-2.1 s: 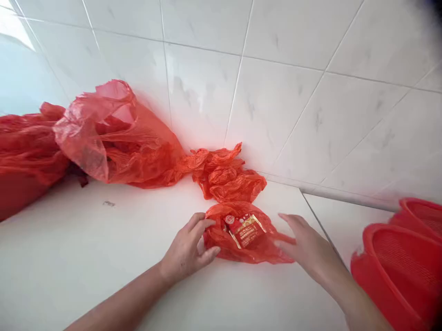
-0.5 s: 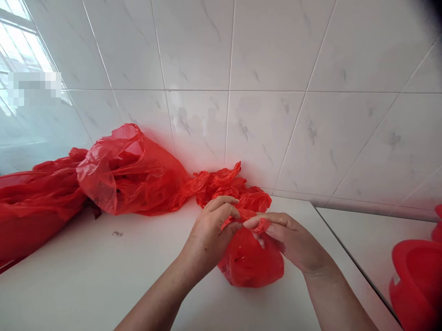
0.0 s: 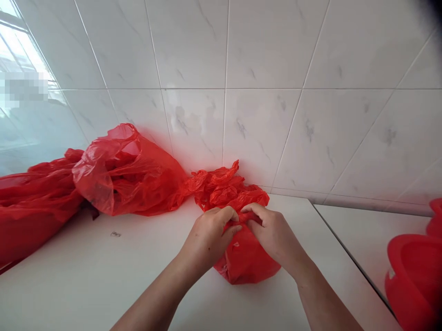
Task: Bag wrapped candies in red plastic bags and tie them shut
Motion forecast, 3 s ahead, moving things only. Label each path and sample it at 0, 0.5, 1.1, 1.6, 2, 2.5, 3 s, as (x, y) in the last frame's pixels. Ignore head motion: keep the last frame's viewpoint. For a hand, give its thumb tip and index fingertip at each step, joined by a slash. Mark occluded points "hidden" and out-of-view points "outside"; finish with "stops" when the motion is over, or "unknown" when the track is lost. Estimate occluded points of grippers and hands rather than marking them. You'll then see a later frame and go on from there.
red plastic bag of candies: (247, 256) (251, 249) (255, 256) (163, 274) (77, 253) (52, 261) (52, 261)
red plastic bag of candies: hidden hidden hidden (244, 215) (244, 215) (244, 215) (238, 228)
left hand: (235, 227)/(235, 231) (221, 266)/(218, 279) (251, 277)/(261, 229) (148, 253)/(165, 257) (77, 235)/(102, 214) (218, 245)/(228, 221) (221, 241)/(231, 236)
right hand: (251, 222)/(241, 219) (270, 213)/(266, 209) (285, 213)/(282, 219) (280, 216)/(279, 221) (279, 216)/(277, 221) (256, 222)/(257, 212) (237, 253)/(239, 233)

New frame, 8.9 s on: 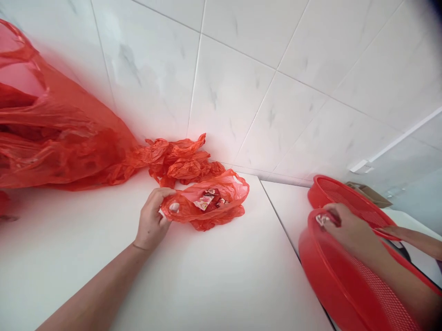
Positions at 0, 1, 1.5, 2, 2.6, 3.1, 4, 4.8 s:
red plastic bag of candies: (207, 202) (204, 204) (198, 201) (199, 224) (206, 224) (205, 216) (202, 207) (211, 207)
handful of red wrapped candies: (323, 220) (201, 202) hidden hidden hidden hidden hidden hidden
left hand: (178, 203)/(177, 196) (166, 195)/(171, 196) (147, 134)/(148, 142) (193, 170)/(197, 165) (210, 186)/(220, 179) (196, 183)/(198, 186) (159, 202)/(156, 208) (217, 211)/(207, 176)
right hand: (324, 210)/(324, 204) (238, 169)/(242, 173) (271, 153)/(270, 161) (213, 181)/(215, 158) (220, 165)/(216, 180) (214, 183)/(209, 191) (226, 184)/(221, 182) (225, 187)/(225, 184)

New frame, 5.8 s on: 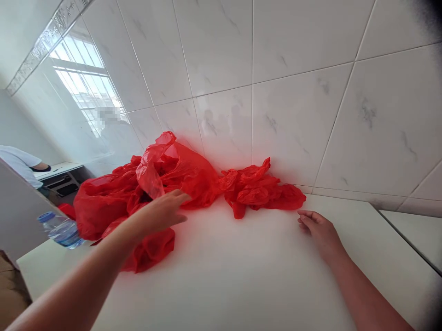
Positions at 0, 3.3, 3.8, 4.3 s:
red plastic bag of candies: hidden (284, 250) (286, 250) (274, 259)
left hand: (182, 217)/(191, 203) (252, 244)/(263, 244) (238, 251)/(249, 234) (256, 241)/(277, 225)

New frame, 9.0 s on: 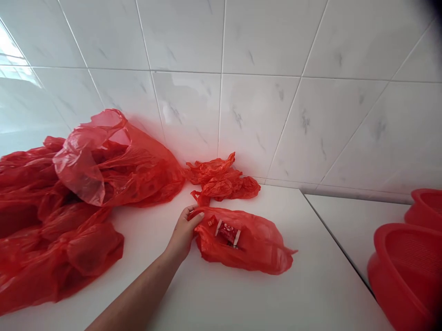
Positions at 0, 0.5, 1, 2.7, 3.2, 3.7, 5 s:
red plastic bag of candies: (243, 241) (239, 242) (235, 245) (249, 255) (249, 254) (251, 253) (247, 238)
left hand: (204, 211)/(200, 207) (202, 251)/(191, 221) (201, 250)/(191, 220) (261, 195)/(266, 175) (250, 216)/(255, 220) (230, 210)/(228, 216) (213, 249)/(208, 253)

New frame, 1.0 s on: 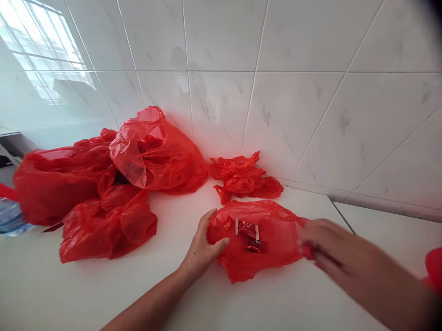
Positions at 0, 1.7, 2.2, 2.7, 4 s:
red plastic bag of candies: (259, 239) (279, 248) (277, 249) (279, 248) (272, 235)
left hand: (227, 238)/(216, 210) (295, 193)/(302, 174) (279, 213)/(283, 218) (259, 205)/(257, 210) (240, 238)/(236, 241)

